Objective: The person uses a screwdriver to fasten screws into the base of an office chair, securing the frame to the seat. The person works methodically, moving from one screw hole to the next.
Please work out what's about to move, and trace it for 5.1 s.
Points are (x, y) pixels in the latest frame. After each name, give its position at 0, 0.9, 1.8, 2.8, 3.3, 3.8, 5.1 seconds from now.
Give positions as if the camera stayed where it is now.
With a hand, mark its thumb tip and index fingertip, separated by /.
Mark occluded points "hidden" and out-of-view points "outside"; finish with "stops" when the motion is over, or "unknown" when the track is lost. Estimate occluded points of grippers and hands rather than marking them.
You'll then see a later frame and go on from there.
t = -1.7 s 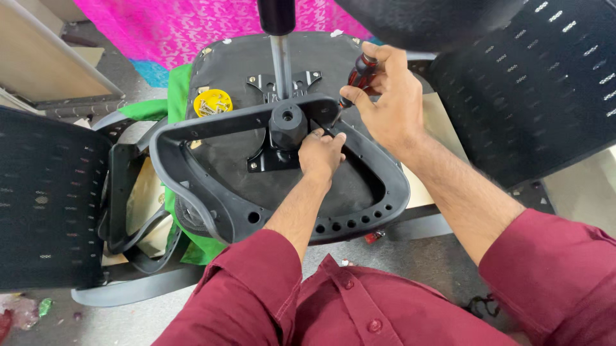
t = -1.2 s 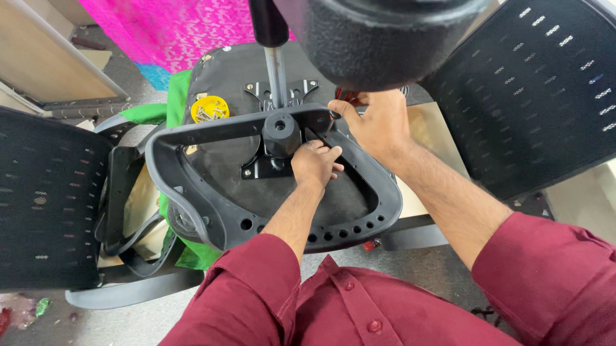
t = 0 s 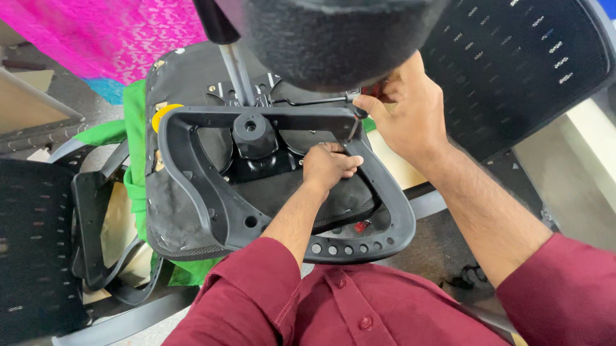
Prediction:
red and black screwdriver: (363, 108) (367, 111) (363, 118) (373, 125) stops
black plastic armrest frame: (284, 181) (282, 185) (281, 185) (289, 192) (292, 192) (290, 190) (288, 188)
left hand: (360, 160)/(350, 156) (359, 172)/(346, 162) (357, 165)/(347, 165) (362, 168)/(355, 168) (364, 170)/(356, 168) (363, 168)/(354, 168) (356, 159)/(352, 164)
right hand: (361, 98)/(384, 64) (364, 119)/(377, 81) (351, 130)/(365, 92) (372, 125)/(372, 101) (373, 122)/(367, 96) (364, 119)/(361, 93) (372, 116)/(368, 87)

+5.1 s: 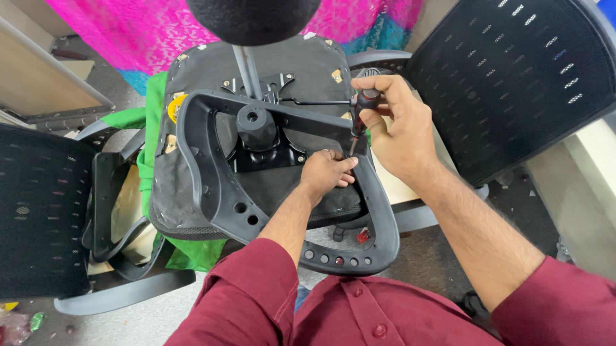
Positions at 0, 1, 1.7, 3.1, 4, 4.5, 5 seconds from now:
right hand: (364, 111)/(360, 81) (358, 121)/(352, 85) (359, 121)/(353, 91) (359, 119)/(356, 89) (356, 118)/(365, 86) (362, 116)/(367, 82) (374, 116)/(376, 78)

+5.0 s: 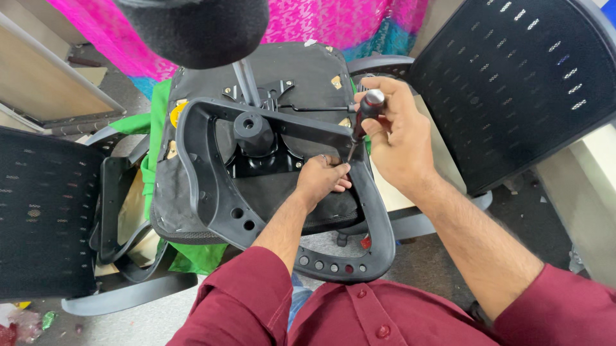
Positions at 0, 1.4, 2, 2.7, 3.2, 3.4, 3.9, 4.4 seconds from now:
red and black screwdriver: (363, 120) (378, 123) (345, 143) (282, 164) (274, 165) (295, 166) (284, 179) (283, 179)
left hand: (347, 165)/(347, 169) (344, 161)/(340, 159) (308, 158)/(316, 161) (209, 137)/(216, 141) (168, 107)/(167, 109) (170, 110)/(170, 108) (152, 117)/(151, 114) (252, 169)/(253, 164)
right hand: (367, 122)/(369, 83) (381, 126)/(396, 86) (342, 146)/(352, 114) (263, 166)/(269, 142) (260, 154)/(279, 134) (294, 151)/(327, 141) (278, 177)/(307, 169) (330, 180)/(361, 164)

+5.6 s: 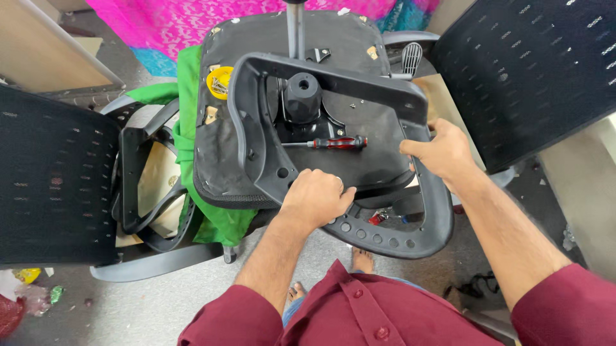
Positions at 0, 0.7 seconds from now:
black plastic armrest frame: (339, 156) (274, 140)
left hand: (353, 192)/(332, 200) (290, 174)/(280, 186)
right hand: (403, 148)/(415, 134) (353, 98)/(344, 94)

